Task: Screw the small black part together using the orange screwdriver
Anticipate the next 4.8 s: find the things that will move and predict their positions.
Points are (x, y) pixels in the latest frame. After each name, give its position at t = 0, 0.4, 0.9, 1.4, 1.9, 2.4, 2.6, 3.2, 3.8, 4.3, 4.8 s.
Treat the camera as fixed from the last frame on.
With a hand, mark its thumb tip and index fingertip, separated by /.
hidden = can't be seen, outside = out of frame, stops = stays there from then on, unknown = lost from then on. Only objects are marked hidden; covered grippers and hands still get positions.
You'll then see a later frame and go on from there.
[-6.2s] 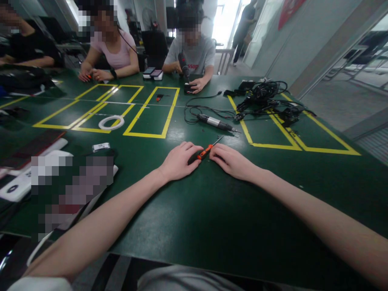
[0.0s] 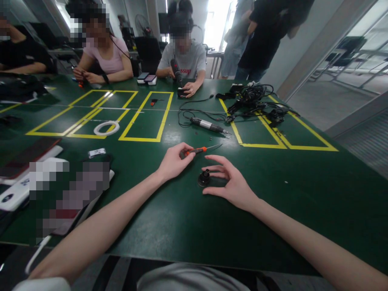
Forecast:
orange and black screwdriver: (196, 150) (207, 147) (273, 112) (226, 149) (225, 151) (228, 148) (241, 145) (244, 152) stops
left hand: (195, 154)/(194, 153) (204, 154)/(199, 149) (208, 189)/(213, 178) (209, 191)/(205, 180) (211, 190)/(201, 180) (209, 190)/(199, 176) (204, 189)/(199, 177) (202, 188)/(205, 171) (200, 190)/(205, 174) (205, 193)/(207, 175) (207, 191)/(206, 180)
right hand: (203, 189)/(205, 159) (207, 150)/(196, 145) (256, 122)/(253, 104) (218, 160)/(211, 133) (217, 161)/(211, 135) (227, 149)/(220, 136) (244, 142)/(235, 145) (258, 127)/(234, 151) (253, 136)/(242, 151) (251, 136)/(246, 148) (250, 137)/(243, 149)

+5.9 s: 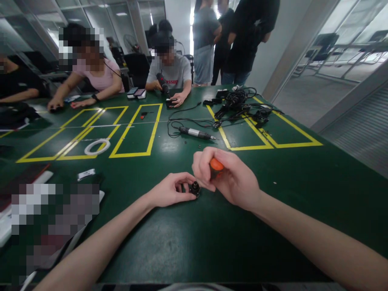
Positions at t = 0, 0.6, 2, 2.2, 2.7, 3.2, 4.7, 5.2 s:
orange and black screwdriver: (215, 167) (219, 171) (223, 167) (221, 167) (223, 170) (227, 172) (221, 169) (221, 169)
left hand: (197, 198)/(197, 189) (198, 199)/(197, 190) (198, 201)/(197, 190) (197, 202)/(198, 191) (195, 196)/(199, 186) (198, 201)/(193, 192) (203, 203)/(198, 192) (204, 203)/(202, 190)
right hand: (211, 150)/(209, 177) (213, 147)/(213, 182) (222, 135)/(219, 182) (221, 145)/(215, 165) (223, 148)/(218, 173) (219, 148)/(223, 183) (214, 147)/(215, 170) (217, 149)/(219, 167)

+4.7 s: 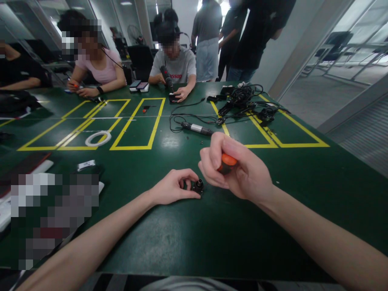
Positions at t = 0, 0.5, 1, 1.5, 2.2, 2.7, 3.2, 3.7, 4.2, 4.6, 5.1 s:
orange and black screwdriver: (226, 162) (226, 162) (226, 161) (226, 157) (228, 158) (235, 157) (230, 165) (229, 166) (238, 167) (229, 157) (231, 167)
left hand: (203, 198)/(198, 187) (204, 198)/(202, 186) (203, 198)/(201, 179) (201, 192)/(199, 183) (200, 194)/(199, 188) (203, 196)/(201, 185) (205, 200)/(200, 187) (204, 200)/(204, 183) (202, 197)/(202, 184) (202, 197)/(204, 177) (202, 197)/(203, 183)
right hand: (220, 139)/(219, 164) (223, 141)/(223, 161) (226, 144)/(223, 159) (230, 138)/(223, 155) (240, 122)/(218, 170) (203, 167)/(211, 167) (203, 184)/(220, 182) (207, 181)/(209, 179) (210, 179)/(217, 183) (214, 174)/(207, 176) (209, 184)/(214, 183)

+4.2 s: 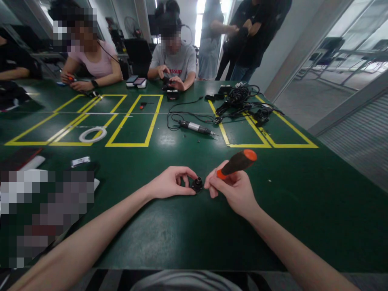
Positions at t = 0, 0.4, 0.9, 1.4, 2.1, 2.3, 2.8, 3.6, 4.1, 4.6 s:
orange and black screwdriver: (233, 166) (225, 156) (226, 166) (229, 167) (223, 165) (220, 159) (221, 161) (225, 159) (224, 162) (225, 168)
right hand: (206, 177)/(213, 181) (210, 172)/(204, 174) (205, 181)/(210, 181) (204, 182)/(211, 181) (207, 180)/(208, 181) (211, 174)/(204, 180) (209, 175)/(206, 180) (209, 177)/(206, 172) (204, 180)/(211, 175) (204, 183)/(208, 180)

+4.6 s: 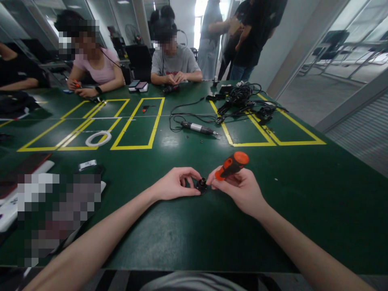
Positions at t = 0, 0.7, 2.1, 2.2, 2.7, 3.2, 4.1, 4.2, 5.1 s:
orange and black screwdriver: (229, 167) (225, 165) (235, 174) (234, 170) (233, 163) (223, 160) (228, 160) (226, 157) (231, 157)
right hand: (209, 183)/(212, 180) (214, 178)/(211, 183) (213, 184)/(215, 180) (213, 182)/(215, 183) (211, 177)/(213, 178) (210, 181)/(212, 176) (212, 174)/(215, 180) (216, 171)/(211, 178) (217, 171)/(212, 177)

